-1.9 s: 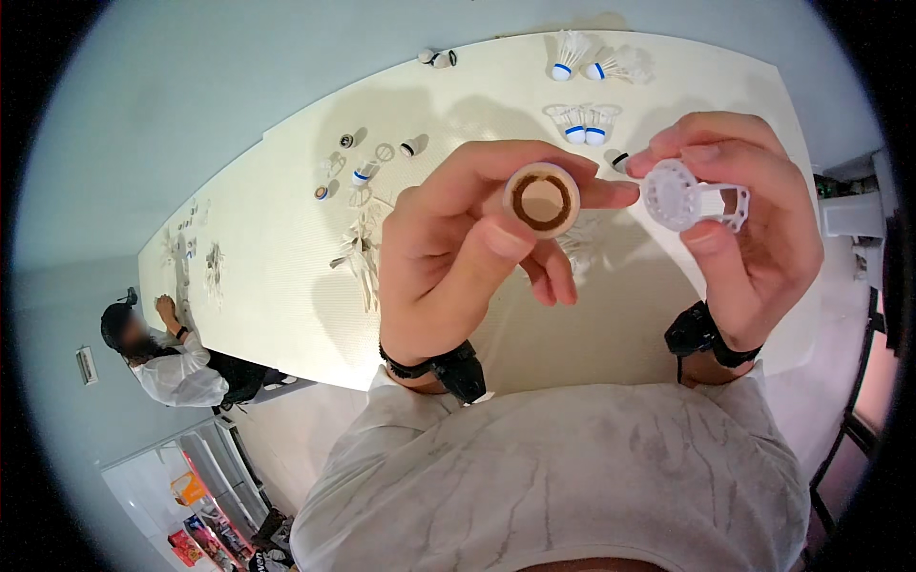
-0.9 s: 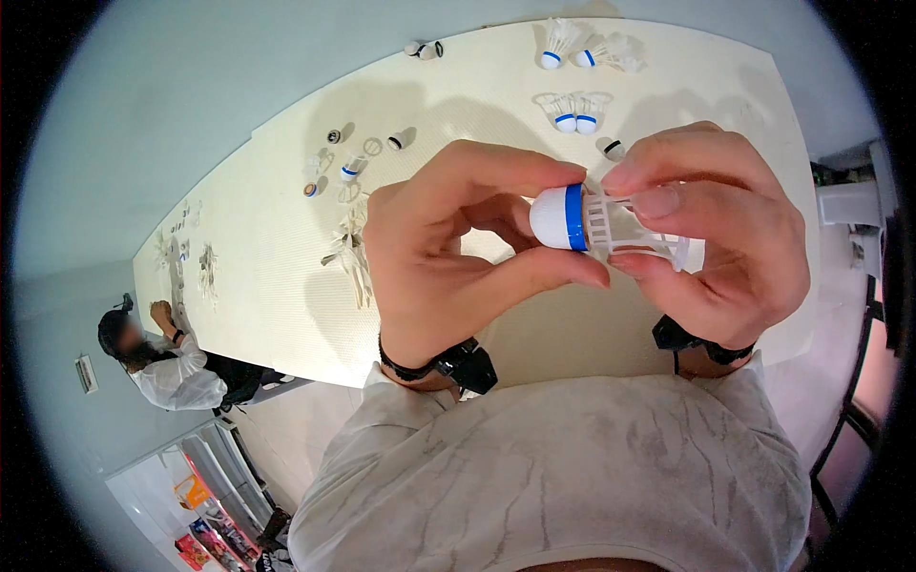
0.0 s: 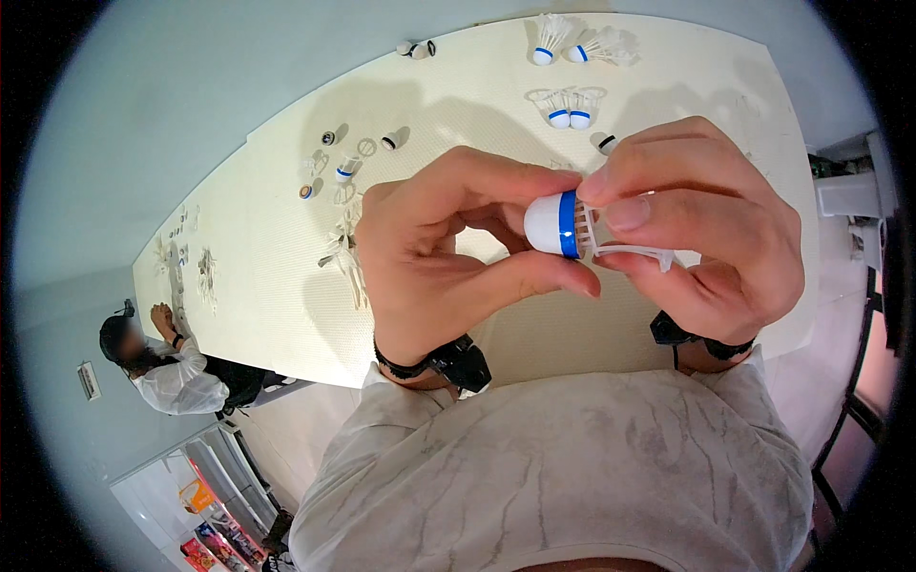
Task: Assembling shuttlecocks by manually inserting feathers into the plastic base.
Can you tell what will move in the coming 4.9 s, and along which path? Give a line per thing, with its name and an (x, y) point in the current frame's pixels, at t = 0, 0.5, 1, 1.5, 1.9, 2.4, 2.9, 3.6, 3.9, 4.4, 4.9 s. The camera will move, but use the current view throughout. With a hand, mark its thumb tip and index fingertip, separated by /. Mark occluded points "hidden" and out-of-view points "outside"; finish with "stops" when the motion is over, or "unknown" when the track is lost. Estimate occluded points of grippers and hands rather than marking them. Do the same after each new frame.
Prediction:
white cork head with blue band: (554, 225) (558, 234) (562, 245) (541, 234) (507, 186) (574, 208) (564, 229) (548, 212) (540, 212) (547, 224) (555, 220)
white plastic feather holder frame: (627, 229) (627, 251) (618, 246) (610, 242) (558, 181) (631, 215) (620, 238) (604, 219) (597, 218) (606, 227) (613, 219)
left hand: (588, 290)/(549, 179) (585, 281)/(553, 189) (576, 287)/(558, 204) (577, 308)/(535, 201) (541, 229)/(500, 156) (607, 249)/(580, 180) (600, 272)/(570, 205) (584, 270)/(551, 180) (575, 253)/(547, 177) (582, 261)/(552, 187) (589, 244)/(566, 179)
right hand: (614, 241)/(632, 210) (627, 237)/(641, 231) unknown

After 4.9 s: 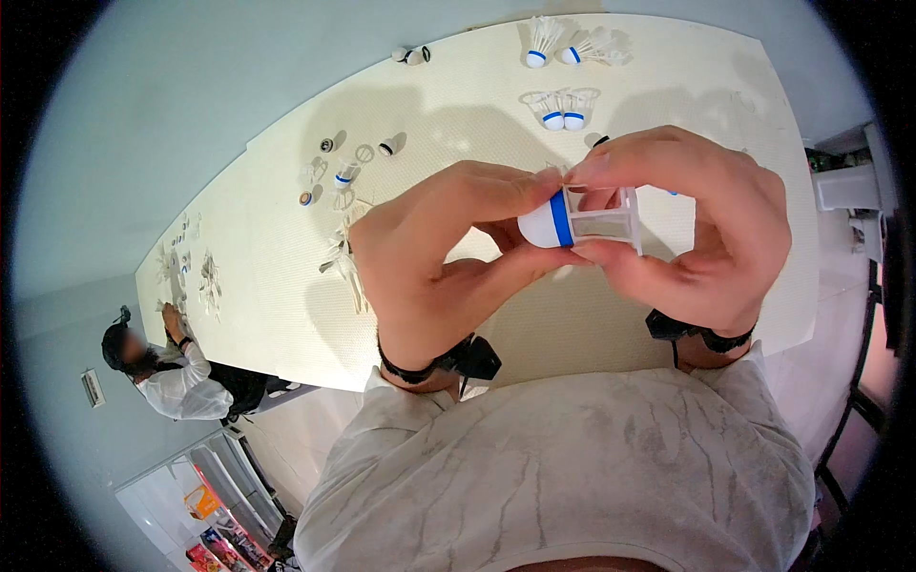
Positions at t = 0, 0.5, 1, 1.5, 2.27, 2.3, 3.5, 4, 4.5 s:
white cork head with blue band: (545, 222) (526, 219) (528, 209) (530, 197) (517, 216) (520, 216) (533, 211) (533, 205) (545, 210)
white plastic feather holder frame: (603, 219) (586, 206) (578, 204) (577, 185) (568, 220) (570, 221) (578, 208) (578, 194) (585, 195)
left hand: (580, 245)/(554, 181) (557, 263)/(533, 195) (565, 247)/(531, 170) (559, 218)/(534, 157) (552, 246)/(539, 186) (552, 245)/(540, 185) (561, 230)/(542, 160) (558, 211)/(534, 151) (565, 215)/(535, 161)
right hand: (613, 230)/(598, 166) (624, 234)/(605, 151) (598, 272)/(577, 140) (594, 245)/(576, 129) (614, 248)/(587, 200) (614, 250)/(579, 211) (586, 251)/(564, 146) (586, 227)/(563, 132) (595, 231)/(571, 131)

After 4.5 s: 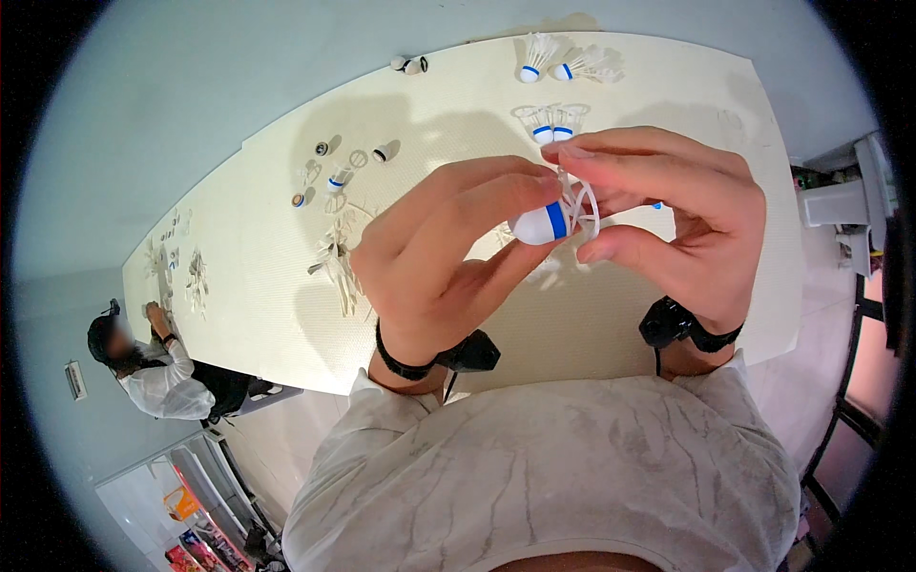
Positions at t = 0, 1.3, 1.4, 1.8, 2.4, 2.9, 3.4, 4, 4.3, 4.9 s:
white cork head with blue band: (541, 223) (506, 231) (504, 228) (494, 212) hidden hidden hidden hidden hidden hidden
white plastic feather holder frame: (580, 210) (555, 214) (551, 213) (529, 209) (529, 217) (512, 230) (509, 217) (494, 229) (496, 228) (514, 250)
left hand: (558, 228)/(534, 176) (552, 228)/(494, 180) (554, 229)/(491, 180) (552, 231)/(431, 172) (577, 253)/(470, 183) (551, 246)/(453, 188) (548, 226)/(457, 225) (530, 251)/(410, 237) (526, 248)/(426, 232) (543, 268)/(363, 218)
right hand: (587, 245)/(571, 149) (550, 261)/(586, 171) (548, 262)/(585, 179) (531, 253)/(561, 195) (528, 266)/(583, 211) (535, 245)/(546, 233) (519, 242)/(499, 242) (517, 240)/(481, 252) (513, 239)/(477, 255) (521, 260)/(504, 280)

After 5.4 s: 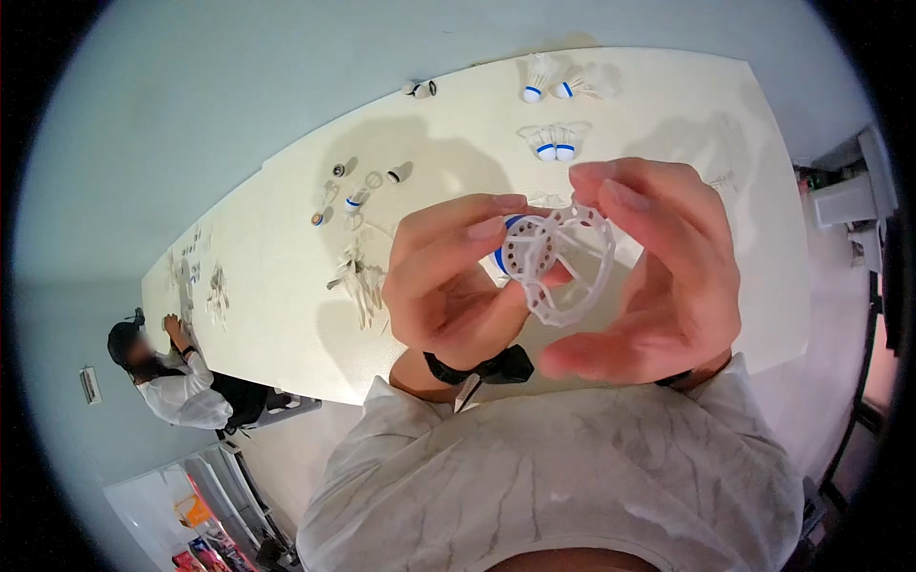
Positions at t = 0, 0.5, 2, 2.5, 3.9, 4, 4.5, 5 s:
white cork head with blue band: (505, 249) (506, 248) hidden hidden hidden hidden hidden (522, 199)
white plastic feather holder frame: (557, 262) (562, 261) (524, 292) (521, 262) (507, 227) (514, 225) (491, 236) (507, 229)
left hand: (540, 267)/(480, 220) (532, 282)/(497, 200) (483, 292)/(529, 228) (452, 276)/(523, 202) (511, 204)/(560, 186) (517, 203)/(559, 195) (494, 215)/(527, 200) (417, 177)/(555, 167)
right hand: (540, 343)/(592, 188) (557, 336)/(595, 193) (540, 290)/(521, 308) (519, 272)/(504, 279) (518, 271)/(513, 252) (530, 274)/(533, 237) (613, 242)/(613, 137) (554, 221)/(528, 152)

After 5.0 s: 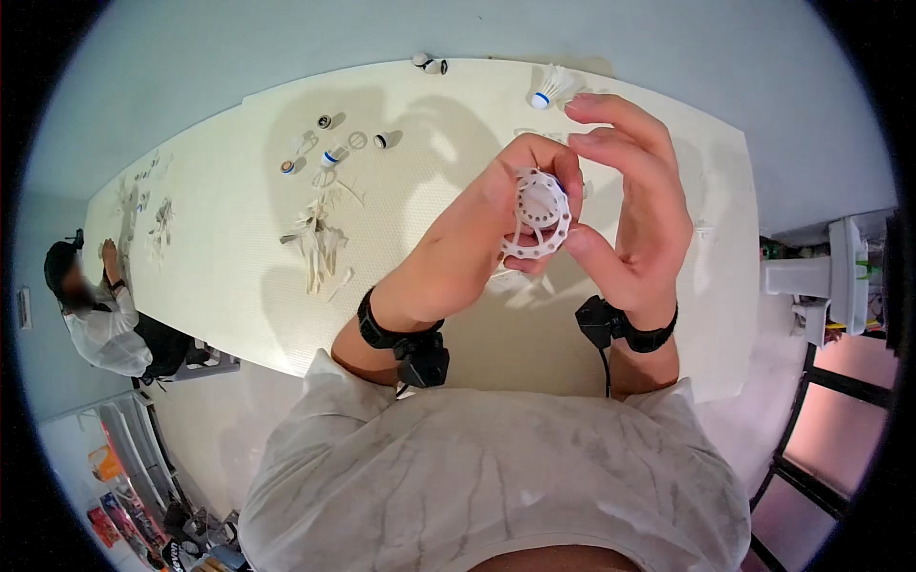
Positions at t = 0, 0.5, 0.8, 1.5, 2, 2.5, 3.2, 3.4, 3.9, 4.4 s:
white cork head with blue band: (558, 190) (582, 193) (595, 195) (624, 199) hidden hidden hidden hidden hidden hidden
white plastic feather holder frame: (535, 214) (564, 200) (583, 195) (596, 197) (608, 222) (612, 231) (601, 214) (599, 209) (588, 205) (582, 219)
left hand: (482, 134)/(581, 171) (537, 181)/(560, 126) (596, 284)/(551, 133) (583, 239)/(574, 138) (589, 254)/(600, 165) (604, 276)/(604, 185) (618, 280)/(617, 191) (614, 261)/(618, 184) (574, 235)/(603, 185) (580, 266)/(581, 185)
right hand: (572, 220)/(576, 149) (559, 208)/(575, 154) (576, 190)/(601, 146) (582, 211)/(615, 156) (586, 245)/(600, 170) (596, 249)/(590, 171) (606, 234)/(592, 171) (597, 225)/(590, 164) (590, 211)/(591, 160) (567, 238)/(596, 179)

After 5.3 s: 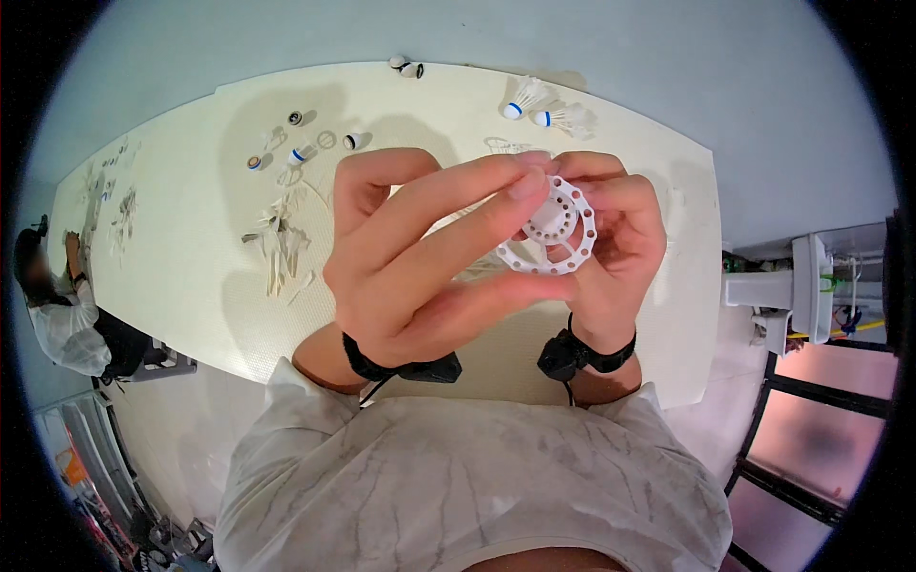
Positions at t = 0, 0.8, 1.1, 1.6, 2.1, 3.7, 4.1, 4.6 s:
white cork head with blue band: hidden hidden hidden hidden hidden (472, 333) (480, 364) (505, 370)
white plastic feather holder frame: (548, 225) (558, 230) (558, 229) (564, 231) (576, 229) (445, 334) (453, 373) (469, 365)
left hand: (553, 292)/(533, 172) (556, 303)/(537, 184) (558, 298)/(544, 188) (560, 261)/(555, 188) (538, 250)/(557, 196) (457, 361)/(455, 299) (447, 381)/(462, 355) (460, 387)/(461, 362)
right hand: (541, 236)/(570, 181) (553, 256)/(561, 179) (546, 254)/(579, 190) (532, 259)/(588, 208) (529, 248)/(600, 216) (471, 342)/(456, 322) (471, 376)/(461, 352) (491, 376)/(501, 350)

